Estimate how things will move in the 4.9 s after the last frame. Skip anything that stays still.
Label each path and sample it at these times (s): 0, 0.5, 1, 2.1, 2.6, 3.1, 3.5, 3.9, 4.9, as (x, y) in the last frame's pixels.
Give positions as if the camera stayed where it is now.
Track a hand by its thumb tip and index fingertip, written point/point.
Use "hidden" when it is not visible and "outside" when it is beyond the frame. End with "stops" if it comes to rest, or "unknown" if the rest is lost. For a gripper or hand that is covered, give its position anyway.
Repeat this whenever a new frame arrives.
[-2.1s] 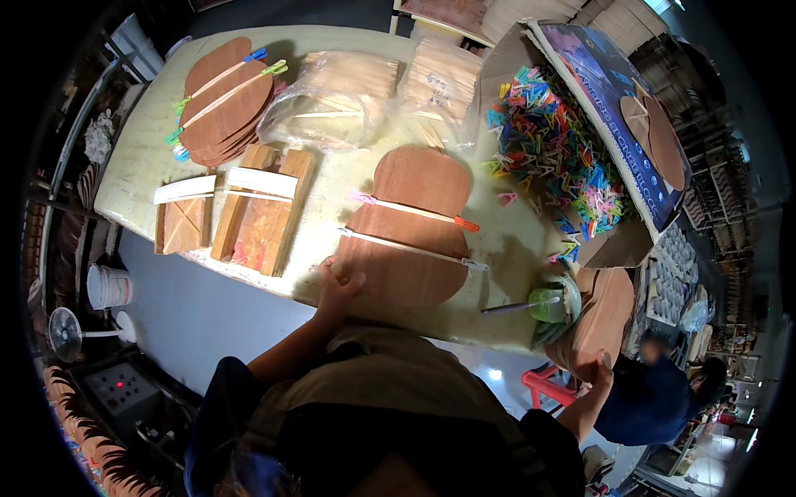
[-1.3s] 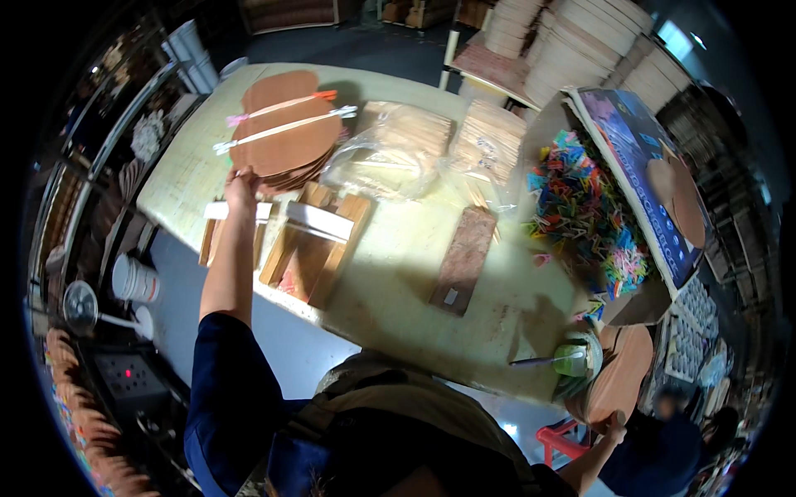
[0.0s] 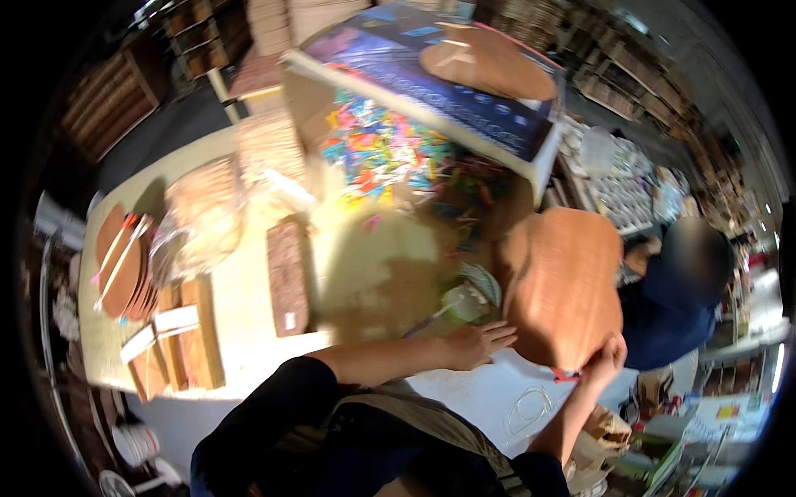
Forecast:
guitar-shaped wooden panel: (566, 286) (305, 305) (300, 296) stops
pink clothespin: (372, 222) (372, 222) hidden (349, 264) (336, 273) stops
white clothespin: hidden hidden hidden hidden hidden (303, 228) (251, 292) (258, 294) (248, 293)
left hand: (488, 361)/(512, 335) (279, 324)/(275, 309) (249, 317)/(240, 308) (300, 282)/(300, 281) (308, 282)/(307, 282) (313, 285)/(310, 282) (312, 282)/(315, 272) (312, 283)/(315, 277) (288, 287)/(287, 276)
right hand: (608, 339)/(611, 335) (380, 333)/(386, 320) (385, 232)/(375, 213) (370, 254)/(366, 256) (380, 245)/(386, 242) (308, 223)/(306, 215) (243, 290)/(242, 290) (252, 294)/(253, 292) (379, 281)/(380, 251)

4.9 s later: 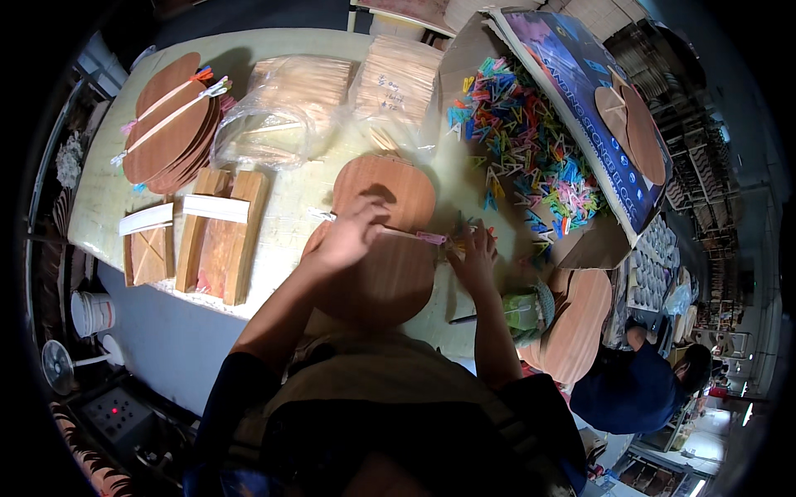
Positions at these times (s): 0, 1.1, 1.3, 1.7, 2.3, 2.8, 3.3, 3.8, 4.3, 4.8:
long pale wooden brace: hidden hidden hidden (282, 223) (373, 264) (369, 265) (364, 262) (375, 264) stops
yellow clothespin: hidden hidden (467, 274) (467, 274) (467, 274) (474, 256) (396, 253) (311, 250) (302, 250) (302, 250)
left hand: (376, 227)/(380, 216) (149, 225)/(151, 231) (146, 218)/(150, 220) (258, 234)/(257, 234) (365, 261)/(367, 261) (365, 262)/(366, 261) (369, 263)/(369, 262) (369, 256)/(377, 247) (363, 305)/(366, 298) (359, 312)/(358, 310)
right hand: (449, 255)/(463, 229) (449, 291)/(453, 274) (443, 295)/(443, 277) (434, 299)/(436, 290) (453, 282)/(452, 281) (465, 261)/(470, 247) (390, 194)/(407, 184) (288, 245)/(288, 240) (569, 276)/(570, 266) (582, 357)/(585, 352)

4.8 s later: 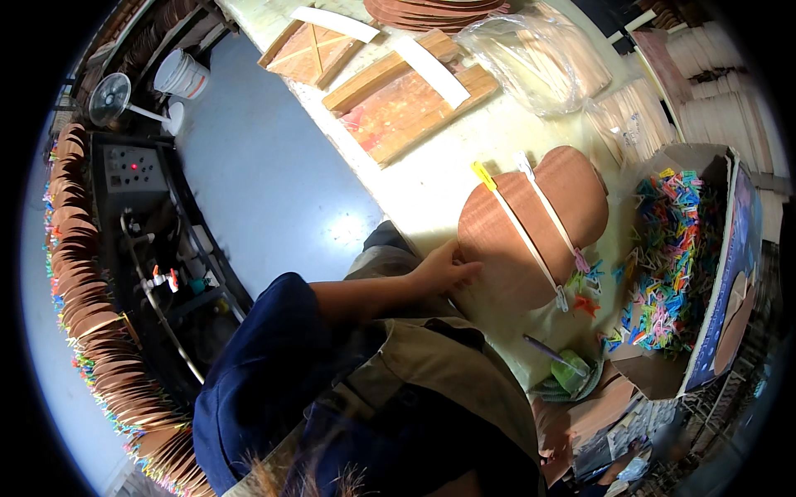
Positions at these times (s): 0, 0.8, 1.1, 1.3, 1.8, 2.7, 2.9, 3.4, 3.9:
guitar-shaped wooden panel: (529, 230) outside outside outside outside stops
guitar-shaped wooden panel: (599, 410) (591, 447) (623, 435) (593, 297) (544, 230) stops
short pale wooden brace: (552, 216) outside outside outside stops
long pale wooden brace: (526, 241) outside outside outside outside stops
short pale wooden brace: hidden hidden hidden hidden hidden (553, 186) (558, 219) stops
pink clothespin: (581, 261) outside outside outside stops
white clothespin: (525, 168) outside outside outside stops
white clothespin: (561, 298) outside outside outside outside stops
yellow clothespin: (483, 175) outside outside outside stops
blue clothespin: hidden hidden hidden hidden hidden (591, 272) (591, 272) (591, 272) (605, 258)
left hand: (478, 267)/(473, 263) outside outside outside/(381, 2) (400, 88)/(396, 89) (529, 176)/(533, 174) (554, 220)/(555, 221) (553, 226)/(554, 226) (554, 229)/(557, 228)
right hand: (560, 442)/(563, 441) (548, 451)/(555, 454) (556, 465)/(567, 463) (552, 373)/(557, 367) (562, 285)/(570, 286) (561, 293)/(574, 280) (573, 283)/(573, 276) (572, 275)/(567, 269) (601, 246)/(601, 253)

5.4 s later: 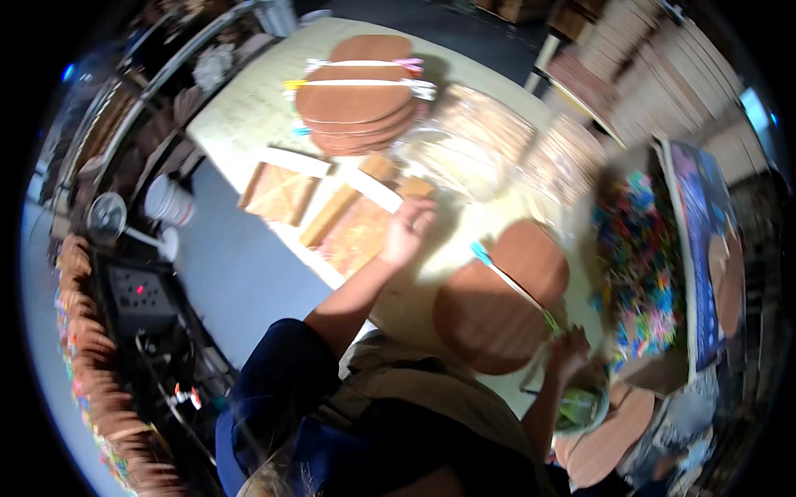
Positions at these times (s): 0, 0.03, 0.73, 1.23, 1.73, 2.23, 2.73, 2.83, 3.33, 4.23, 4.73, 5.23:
guitar-shaped wooden panel: (504, 298) (504, 298) (504, 298) (504, 298) (504, 298) (504, 298) (504, 298) (504, 298) (504, 298) (501, 288) (360, 73) (343, 76)
guitar-shaped wooden panel: (607, 435) (607, 435) (607, 435) (607, 435) (607, 435) (607, 435) (607, 435) (607, 435) (607, 435) (609, 421) (657, 457) (511, 314)
short pale wooden brace: (516, 287) (516, 287) (516, 287) (516, 287) (516, 287) (516, 287) (516, 287) (516, 287) (516, 287) (510, 280) (365, 49) (343, 58)
long pale wooden brace: hidden hidden (282, 175) (480, 310) (488, 311) (487, 310) (482, 305) (483, 305) (486, 310) (487, 311) (358, 81) (341, 84)
green clothespin: (551, 322) (551, 322) (551, 322) (551, 322) (551, 322) (551, 322) (551, 322) (551, 322) (549, 319) (546, 313) (422, 51) (389, 54)
blue clothespin: (480, 253) (480, 253) (480, 253) (480, 253) (480, 253) (480, 253) (480, 253) (480, 253) (480, 253) (473, 247) (303, 52) (296, 63)
white clothespin: hidden hidden hidden (543, 353) (545, 352) (543, 348) (543, 348) (543, 348) (542, 348) (540, 348) (441, 80) (403, 76)
white clothespin: hidden hidden hidden hidden (570, 331) (565, 326) (451, 257) (435, 261) (440, 274) (440, 274) (276, 88) (275, 93)
left hand: (431, 224)/(432, 217) (398, 205)/(398, 200) (273, 169)/(274, 169) (476, 306)/(476, 305) (488, 309)/(488, 309) (489, 309)/(489, 308) (488, 308)/(493, 305) (489, 305)/(496, 296) (481, 306)/(487, 306) (433, 320)/(433, 317) (299, 118)/(306, 120) (291, 114)/(274, 121)
right hand: (559, 333)/(567, 320) (563, 334)/(572, 323) (536, 351)/(539, 344) (549, 356)/(549, 353) (546, 355)/(545, 357) (564, 324)/(571, 326) (449, 247)/(446, 242) (427, 249)/(425, 247) (558, 294)/(572, 282) (592, 456)/(596, 472) (626, 485)/(631, 469) (539, 373)/(539, 372)

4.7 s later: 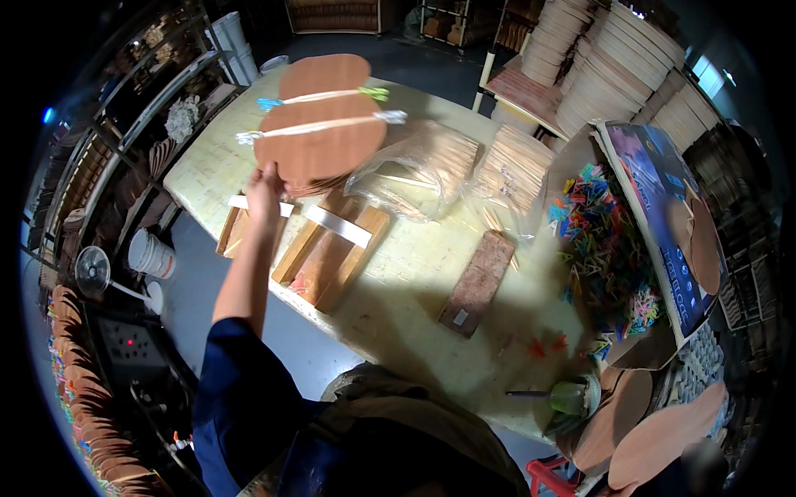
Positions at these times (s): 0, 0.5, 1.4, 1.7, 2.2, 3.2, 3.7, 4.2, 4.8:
guitar-shaped wooden panel: (321, 118) (306, 123) stops
guitar-shaped wooden panel: (665, 437) (484, 325) (470, 304) stops
short pale wooden brace: (323, 96) (305, 105) stops
long pale wooden brace: (320, 125) (303, 130) stops
short pale wooden brace: hidden hidden (329, 232) (388, 227) (477, 294) stops
green clothespin: (373, 92) (345, 98) stops
white clothespin: (391, 117) (357, 117) stops
orange clothespin: (536, 348) (536, 348) (531, 340) (530, 337) (520, 313) stops
orange clothespin: (560, 342) (560, 342) (560, 342) (560, 342) (560, 342) (439, 266) stops
handful of colorful clothespins: hidden hidden hidden hidden hidden hidden hidden (583, 259) (556, 322)
left hand: (271, 164)/(277, 165) (264, 160)/(250, 168) (328, 229)/(326, 232) (392, 237)/(390, 236) (483, 296)/(482, 296) (487, 294)/(494, 286) (481, 300)/(481, 297) (479, 302)/(480, 298) (342, 237)/(341, 228)
right hand: (639, 473)/(641, 457) (524, 378)/(523, 378) (533, 344)/(537, 341) (536, 332)/(536, 332) (524, 316)/(521, 313) (420, 257)/(419, 256) (530, 238)/(537, 233) (563, 265)/(576, 258) (549, 333)/(553, 317)

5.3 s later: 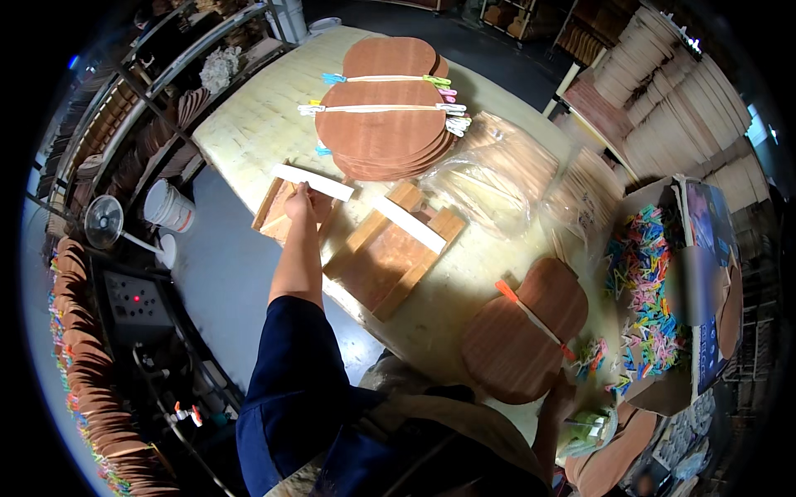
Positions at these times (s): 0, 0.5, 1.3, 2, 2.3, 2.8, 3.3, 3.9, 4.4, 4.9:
long pale wooden brace: (305, 189) (382, 177) (530, 358) (527, 355) (526, 353) (519, 351) (519, 351) (527, 354) stops
white clothespin: hidden hidden hidden hidden (575, 313) (557, 302) (476, 317) (488, 324) stops
left hand: (304, 185)/(307, 189) (367, 205)/(367, 203) (511, 347)/(514, 346) (515, 348)/(516, 348) (517, 349)/(518, 349) (517, 351)/(520, 350) (514, 351)/(522, 348) (458, 358)/(455, 348) (456, 358)/(459, 353) (458, 346)/(457, 341)
right hand: (559, 382)/(563, 371) (534, 391)/(539, 381) (556, 386)/(551, 387) (583, 332)/(584, 338) (559, 298)/(568, 293) (543, 295)/(546, 287) (467, 304)/(464, 294) (603, 472)/(600, 488) (607, 475)/(604, 495) (604, 473)/(597, 489)

